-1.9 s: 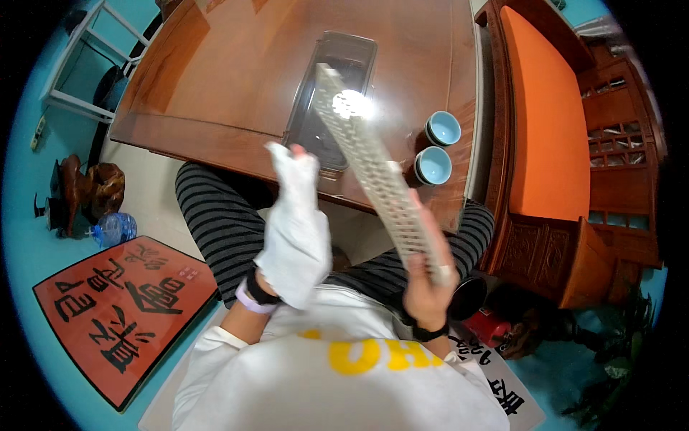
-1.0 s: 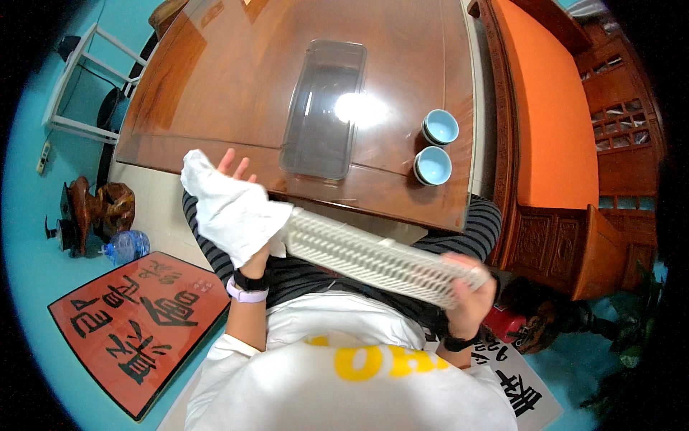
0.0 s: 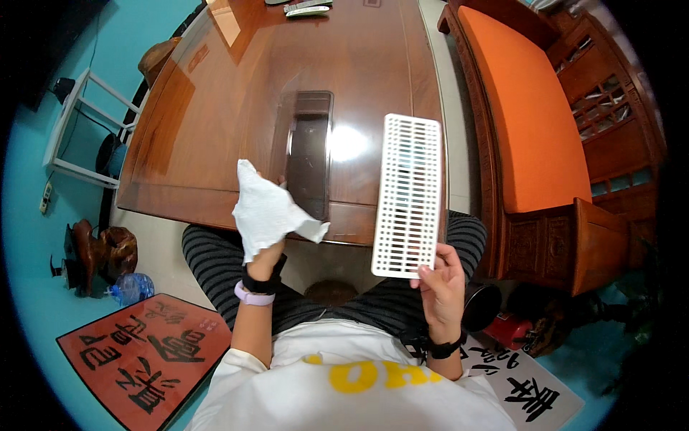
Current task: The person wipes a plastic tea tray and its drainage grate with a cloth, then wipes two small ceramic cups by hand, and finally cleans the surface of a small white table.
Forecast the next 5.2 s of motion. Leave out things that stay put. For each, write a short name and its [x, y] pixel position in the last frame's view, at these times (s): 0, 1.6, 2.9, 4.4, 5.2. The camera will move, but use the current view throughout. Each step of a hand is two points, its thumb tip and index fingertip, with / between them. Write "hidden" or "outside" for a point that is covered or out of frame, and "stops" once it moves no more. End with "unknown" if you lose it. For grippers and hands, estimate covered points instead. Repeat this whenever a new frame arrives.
white cloth: [265, 211] [241, 220] [199, 260] [231, 253] [259, 264]
white plastic drainage grate: [408, 196] [307, 163] [312, 167] stops
left hand: [287, 201]/[269, 179] [239, 213]/[235, 183] [201, 247]/[181, 220] [224, 240]/[229, 210] [266, 253]/[262, 225]
right hand: [422, 266]/[429, 246] [317, 217]/[325, 199] [329, 229]/[328, 223] [327, 236]/[325, 222] [393, 202]/[423, 177]

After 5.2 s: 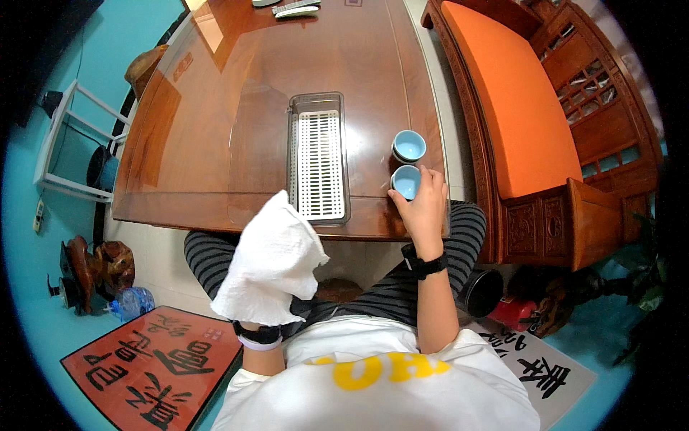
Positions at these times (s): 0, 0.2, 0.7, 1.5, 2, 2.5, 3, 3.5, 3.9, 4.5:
white cloth: [271, 264] [297, 269] [330, 257] [316, 265] [326, 275] [327, 282] [327, 285] [324, 265] [323, 273] [336, 276]
small brown and blue ceramic cup: [407, 181] [407, 181] [389, 218] [357, 268] [377, 259] [382, 263] [376, 265] [375, 256] [361, 259] [382, 258]
left hand: [278, 252]/[271, 224] [287, 268]/[295, 244] [352, 248]/[351, 233] [338, 270]/[335, 242] [360, 279]/[352, 250] [375, 286]/[367, 254] [372, 287]/[362, 259] [368, 265]/[353, 235] [354, 263]/[357, 239] [375, 283]/[367, 248]
right hand: [396, 194]/[424, 168] [397, 191]/[424, 165] [392, 222]/[392, 192] [339, 293]/[362, 236] [375, 279]/[381, 224] [394, 285]/[384, 227] [374, 295]/[379, 227] [359, 277]/[383, 222] [364, 282]/[369, 234] [365, 287]/[377, 228]

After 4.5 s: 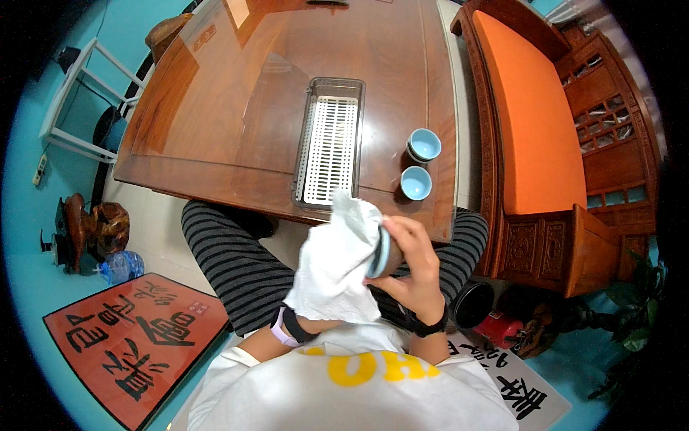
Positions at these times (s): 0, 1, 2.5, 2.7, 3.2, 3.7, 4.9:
white cloth: [335, 264] [330, 281] [361, 299] [353, 288] [350, 289] [351, 288] [332, 266]
small brown and blue ceramic cup: [384, 252] [375, 260] [394, 270] [396, 261] [394, 261] [397, 260] [381, 180]
left hand: [374, 276]/[371, 239] [377, 284]/[367, 275] [381, 313]/[383, 294] [389, 294]/[382, 273] [378, 304]/[383, 267] [383, 296]/[389, 269] [364, 283]/[359, 268]
right hand: [362, 279]/[384, 220] [367, 286]/[376, 230] [405, 235]/[369, 252] [418, 253]/[387, 231] [422, 252]/[387, 231] [420, 251]/[388, 231] [365, 208]/[386, 148]

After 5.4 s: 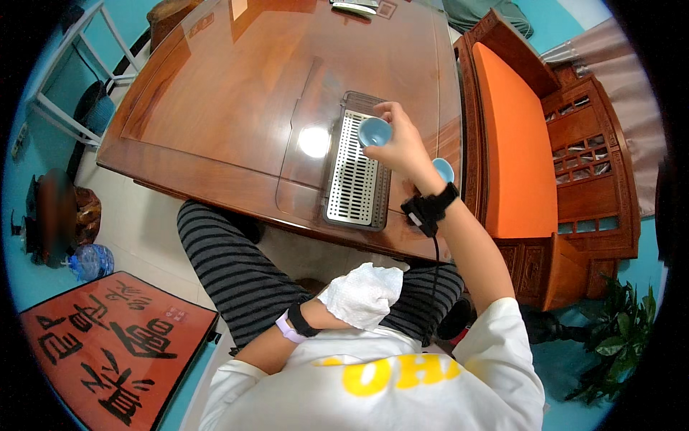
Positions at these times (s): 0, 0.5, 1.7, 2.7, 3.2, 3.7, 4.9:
white cloth: [363, 294] [361, 294] [359, 290] [370, 282] [349, 270] [356, 283] [356, 266]
small brown and blue ceramic cup: [429, 209] [429, 209] [429, 209] [425, 250] [406, 289] [413, 293] [415, 272]
left hand: [383, 312]/[399, 288] [384, 314]/[400, 287] [381, 303]/[392, 287] [401, 295]/[399, 269] [364, 267]/[359, 247] [382, 278]/[384, 253] [387, 274]/[389, 250]
right hand: [368, 148]/[379, 111] [361, 144]/[369, 111] [440, 194]/[456, 179] [419, 272]/[427, 227] [388, 315]/[410, 267] [396, 333]/[421, 260] [390, 294]/[427, 244]

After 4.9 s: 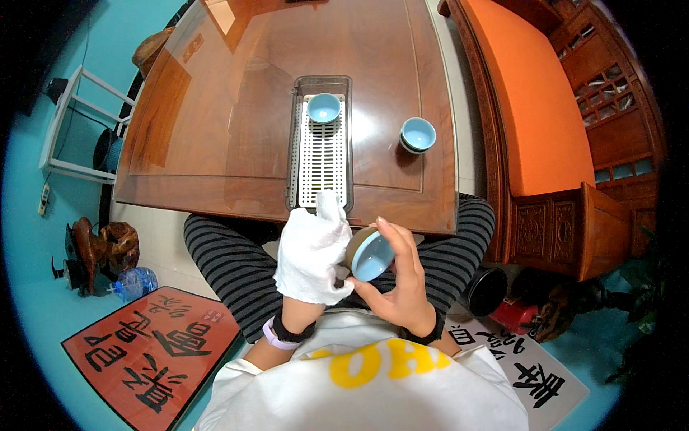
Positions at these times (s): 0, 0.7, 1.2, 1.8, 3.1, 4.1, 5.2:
white cloth: [312, 253] [316, 273] [324, 276] [322, 299] [350, 300] [345, 296] [314, 266]
small brown and blue ceramic cup: [370, 254] [360, 276] [367, 258] [373, 278] [375, 271] [389, 267] [391, 259]
left hand: [351, 257]/[347, 232] [345, 275]/[342, 263] [350, 270]/[359, 252] [365, 292]/[364, 280] [378, 301]/[379, 289] [377, 290]/[379, 284] [324, 268]/[321, 251]
right hand: [353, 279]/[379, 220] [354, 303]/[358, 248] [370, 278]/[361, 242] [352, 319]/[364, 246] [381, 241]/[356, 255] [402, 249]/[372, 236] [403, 215]/[368, 236]

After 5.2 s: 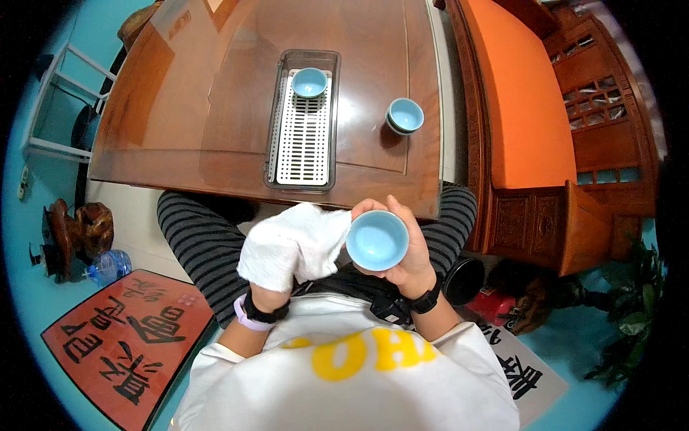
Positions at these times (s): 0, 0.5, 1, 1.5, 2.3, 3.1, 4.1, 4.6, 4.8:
white cloth: [293, 246] [320, 237] [345, 229] [340, 226] [342, 225] [262, 239] [295, 227] [331, 222] [349, 255]
small brown and blue ceramic cup: [377, 240] [329, 202] [305, 136] [308, 152] [303, 146] stops
small brown and blue ceramic cup: [406, 114] [406, 114] [406, 114] [406, 114] [406, 114] [409, 116] [383, 247] [410, 225] [443, 280]
left hand: [304, 248]/[301, 230] [350, 241]/[352, 235] [355, 239]/[356, 234] [349, 237]/[353, 231] [350, 238]/[355, 230] [286, 247]/[283, 209] [274, 213]/[306, 193] [288, 233]/[296, 208] [295, 298]/[299, 288]
right hand: [389, 196]/[353, 216] [382, 167]/[327, 164] [321, 122]/[316, 116] [322, 133]/[306, 134] [327, 117]/[312, 105] [393, 129]/[425, 108] [384, 286]/[362, 217] [410, 258]/[396, 201] [450, 320]/[420, 246]

